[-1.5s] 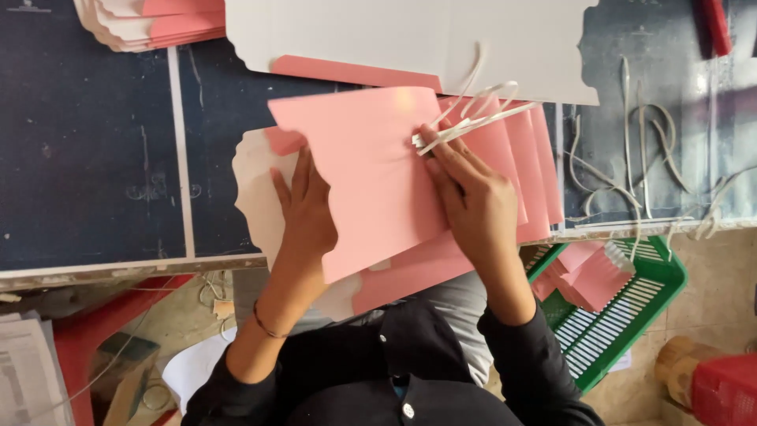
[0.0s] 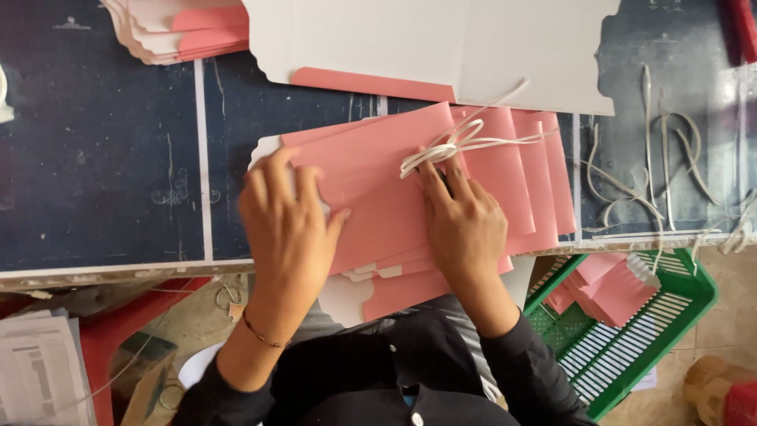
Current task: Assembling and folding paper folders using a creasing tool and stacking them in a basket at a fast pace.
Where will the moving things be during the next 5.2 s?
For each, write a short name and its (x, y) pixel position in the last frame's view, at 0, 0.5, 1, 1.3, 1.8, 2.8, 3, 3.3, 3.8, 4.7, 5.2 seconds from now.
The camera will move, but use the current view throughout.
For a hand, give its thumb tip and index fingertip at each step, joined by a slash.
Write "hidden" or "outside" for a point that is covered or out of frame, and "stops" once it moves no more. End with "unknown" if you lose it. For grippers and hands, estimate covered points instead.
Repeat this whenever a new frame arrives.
pink and white paper folder: (364, 189) (378, 199) (378, 199) hidden hidden hidden hidden hidden hidden hidden hidden
pink and white paper folder: (438, 47) (438, 47) (406, 21) (434, 169) (403, 178) (404, 175) (406, 175) (409, 177) (421, 170) (385, 193) (385, 189)
small creasing tool with a bunch of white paper strips: (438, 154) (447, 147) (444, 153) (485, 142) (561, 123) (470, 227) (469, 228) (662, 156) (620, 150) (456, 147) (450, 149)
left hand: (341, 211)/(321, 187) (420, 122)/(424, 104) (385, 73)/(366, 75) (379, 249)/(373, 252) (393, 230)/(396, 191) (391, 228)/(397, 192) (392, 230)/(397, 194) (365, 235)/(397, 201) (370, 246)/(328, 154) (357, 212)/(339, 221) (353, 210)/(339, 220)
right hand: (430, 181)/(420, 155) (430, 181)/(421, 157) (434, 180)/(426, 161) (483, 185)/(480, 187) (560, 163)/(540, 152) (470, 257)/(456, 237) (464, 252)/(452, 234) (675, 202)/(654, 172) (644, 159)/(625, 135) (443, 170)/(431, 144) (445, 169)/(431, 139)

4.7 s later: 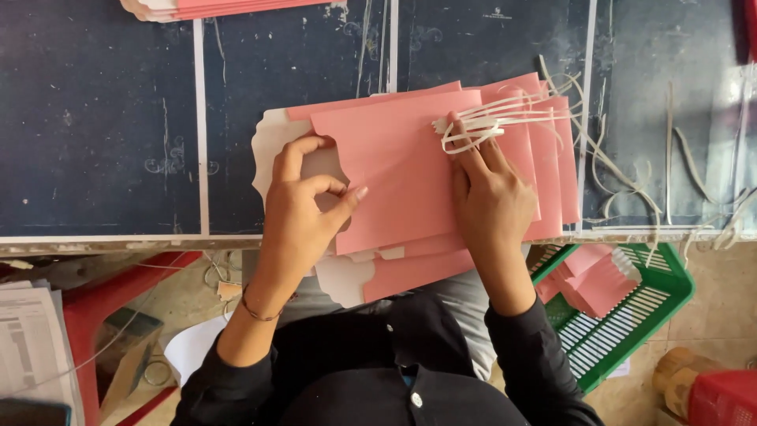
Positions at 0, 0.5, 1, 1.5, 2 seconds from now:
pink and white paper folder: (396, 172) (396, 168) (395, 171) (398, 189) (398, 189)
left hand: (366, 189)/(346, 199) (362, 188)/(346, 198) (359, 192)/(337, 189) (424, 126)/(449, 103) (445, 119)/(472, 93)
right hand: (456, 151)/(446, 124) (458, 151)/(446, 118) (453, 152)/(443, 121) (457, 152)/(448, 142) (460, 154)/(448, 139)

